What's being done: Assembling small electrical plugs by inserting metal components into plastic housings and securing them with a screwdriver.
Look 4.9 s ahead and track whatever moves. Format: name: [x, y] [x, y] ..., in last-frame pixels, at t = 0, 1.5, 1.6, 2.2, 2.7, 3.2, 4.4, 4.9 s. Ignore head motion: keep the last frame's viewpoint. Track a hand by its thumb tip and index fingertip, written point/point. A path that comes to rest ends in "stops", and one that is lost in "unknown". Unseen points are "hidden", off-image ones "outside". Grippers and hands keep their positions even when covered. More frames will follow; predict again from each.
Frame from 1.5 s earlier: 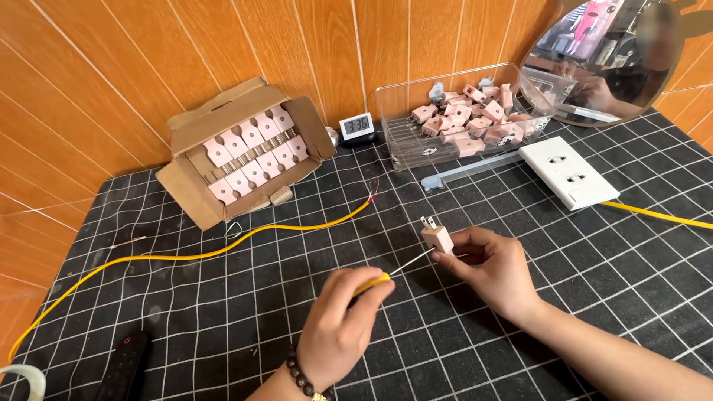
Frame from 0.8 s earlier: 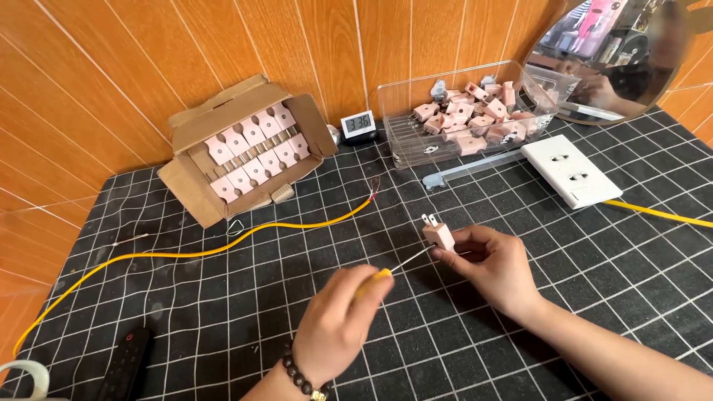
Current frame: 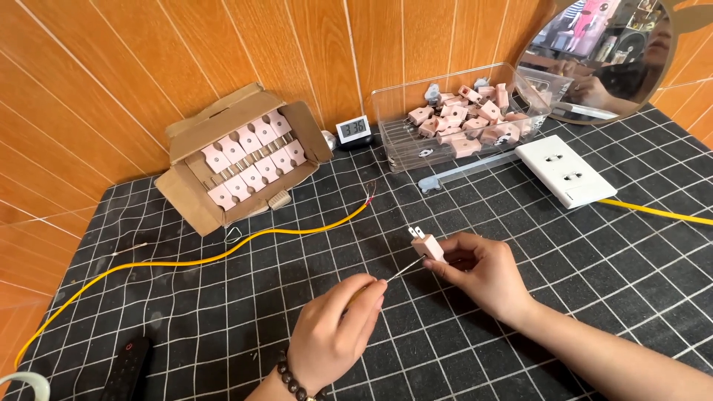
pink two-prong plug: [428, 247] [428, 246] [427, 247] [431, 241] [433, 242] [447, 229] [388, 273] [392, 283]
left hand: [379, 298]/[380, 283] [381, 302]/[381, 281] [378, 300]/[375, 276] [371, 293]/[380, 274] [375, 302]/[390, 286] [380, 298]/[391, 283] [379, 286]/[374, 260] [386, 296]/[386, 266]
right hand: [427, 266]/[430, 255] [428, 264]/[430, 254] [427, 265]/[430, 255] [431, 261]/[434, 252] [433, 262]/[435, 249] [443, 247]/[447, 229] [420, 286]/[416, 270] [413, 303]/[401, 262]

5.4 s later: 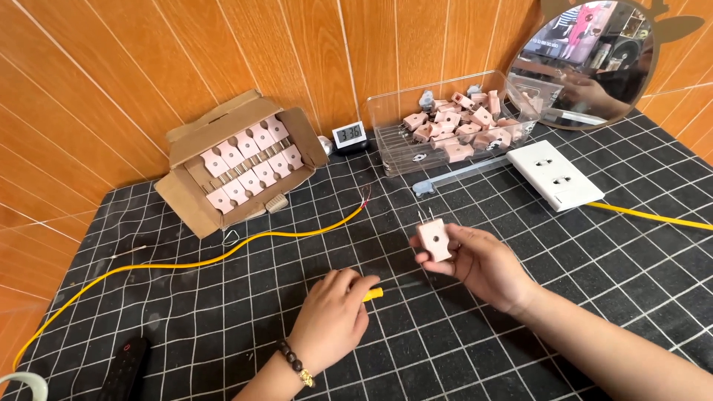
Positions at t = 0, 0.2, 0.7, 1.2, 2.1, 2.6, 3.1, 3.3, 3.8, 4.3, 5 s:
yellow-handled screwdriver: [379, 292] [372, 266] [379, 284] [379, 284] [378, 291] [378, 291] [385, 302] [384, 300] [374, 298] [375, 276] [382, 288]
pink two-prong plug: [435, 239] [434, 239] [435, 239] [431, 235] [433, 241] [423, 255] [431, 255] [428, 259] [418, 254] [436, 231] [436, 237]
left hand: [361, 305]/[375, 279] [353, 285]/[363, 261] [370, 300]/[372, 277] [373, 298]/[374, 277] [382, 301]/[387, 279] [380, 300]/[379, 305] [386, 302]/[409, 319] [383, 305]/[402, 324] [384, 303]/[382, 288] [377, 292]/[381, 270] [373, 290]/[398, 294]
right hand: [449, 231]/[418, 233] [450, 232]/[418, 228] [450, 236]/[421, 228] [440, 247]/[426, 225] [439, 261]/[434, 238] [429, 275]/[426, 259] [433, 281]/[435, 252] [430, 284]/[429, 258] [425, 271]/[421, 258] [452, 232]/[431, 223] [450, 239]/[423, 223]

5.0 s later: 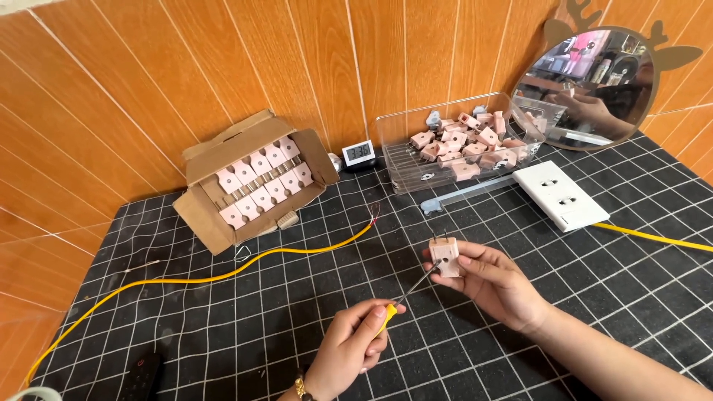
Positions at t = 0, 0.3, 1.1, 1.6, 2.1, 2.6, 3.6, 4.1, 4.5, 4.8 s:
yellow-handled screwdriver: [393, 307] [395, 307] [390, 308] [393, 310] [391, 308] [377, 313] [377, 292] stops
pink two-prong plug: [444, 257] [441, 257] [437, 261] [433, 271] [434, 269] [430, 270] [439, 262] stops
left hand: [384, 309]/[408, 313] [384, 308]/[411, 313] [392, 318]/[406, 302] [393, 325]/[396, 308] [390, 309]/[408, 314] [389, 313]/[377, 302] [361, 294]/[373, 286] [364, 292]/[372, 281] [361, 291]/[368, 275] [361, 295]/[363, 272]
right hand: [459, 260]/[432, 243] [455, 264]/[434, 244] [442, 284]/[437, 252] [437, 291]/[433, 264] [437, 291]/[430, 253] [436, 288]/[427, 257] [443, 281]/[438, 247] stops

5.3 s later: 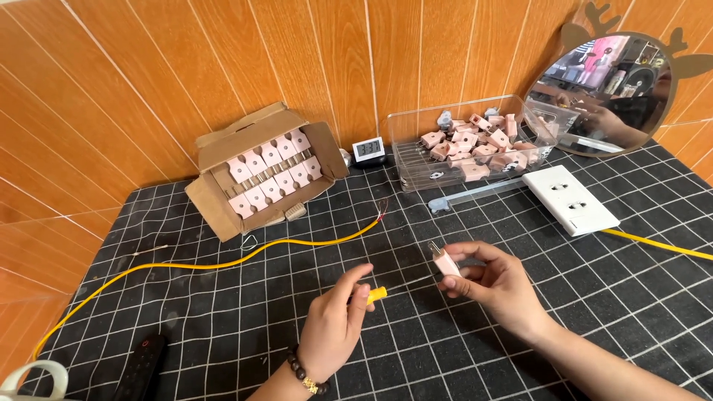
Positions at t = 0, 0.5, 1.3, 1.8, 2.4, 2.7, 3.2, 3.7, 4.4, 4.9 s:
pink two-prong plug: [446, 264] [445, 265] [458, 254] [429, 306] [267, 205] [244, 188] [219, 170] [220, 174] stops
left hand: [366, 293]/[371, 268] [369, 296]/[374, 272] [375, 294]/[386, 281] [410, 324]/[406, 289] [270, 209]/[272, 192] [232, 206]/[245, 183] [240, 193]/[244, 191] [251, 188]/[244, 182] [285, 200]/[284, 202] [393, 335]/[387, 308]
right hand: [448, 284]/[444, 252] [448, 286]/[445, 253] [455, 274]/[460, 242] [431, 326]/[422, 272] [426, 335]/[413, 285] [427, 340]/[411, 292] [426, 344]/[408, 301] [426, 344]/[407, 303] [426, 343]/[406, 307] [417, 338]/[407, 328]

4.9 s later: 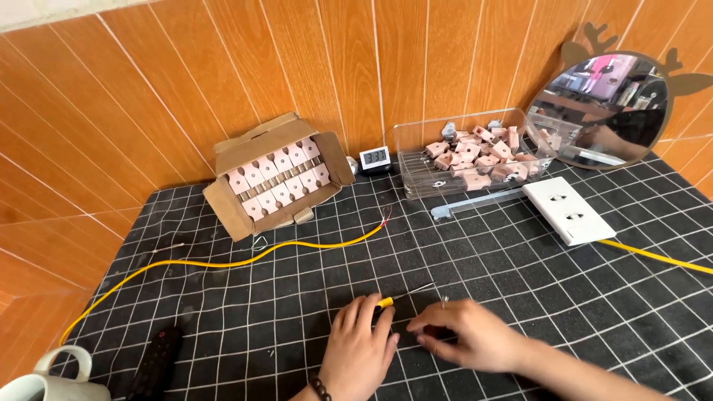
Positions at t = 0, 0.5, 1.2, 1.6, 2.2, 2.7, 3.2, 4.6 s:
pink two-prong plug: hidden hidden [462, 175] [453, 274] [444, 277] [445, 289] [449, 280] [446, 280]
left hand: [396, 335]/[392, 309] [390, 330]/[391, 309] [366, 309]/[382, 299] [375, 314]/[377, 299] [374, 312]/[383, 299] [376, 313]/[389, 308] [383, 316]/[393, 305] [372, 307]/[380, 290]
right hand: [419, 338]/[409, 328] [460, 166]/[455, 154] [469, 173]/[457, 168] [458, 264]/[436, 261] [456, 276]/[427, 265] [451, 285]/[427, 285] [448, 298]/[440, 268] [444, 297]/[435, 270]

